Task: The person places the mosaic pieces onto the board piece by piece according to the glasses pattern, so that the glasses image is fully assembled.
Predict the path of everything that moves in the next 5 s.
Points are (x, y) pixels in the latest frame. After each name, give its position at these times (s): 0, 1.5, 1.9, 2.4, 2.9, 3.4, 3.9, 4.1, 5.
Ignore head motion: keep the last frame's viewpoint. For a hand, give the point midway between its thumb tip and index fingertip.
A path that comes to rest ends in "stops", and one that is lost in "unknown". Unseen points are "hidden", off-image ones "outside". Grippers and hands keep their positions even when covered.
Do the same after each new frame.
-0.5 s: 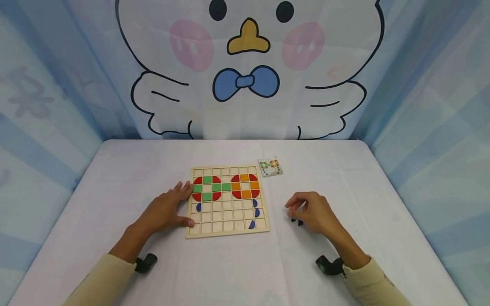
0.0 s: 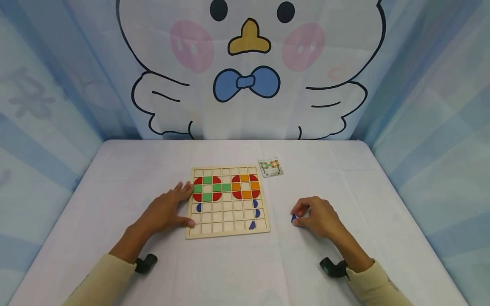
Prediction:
blue semicircle mosaic piece: (294, 218) (266, 214) (242, 215) (221, 215) (200, 215) stops
right hand: (293, 218) (266, 214) (242, 216) (216, 213) (201, 211) (199, 215) (220, 210) (238, 209) (297, 220)

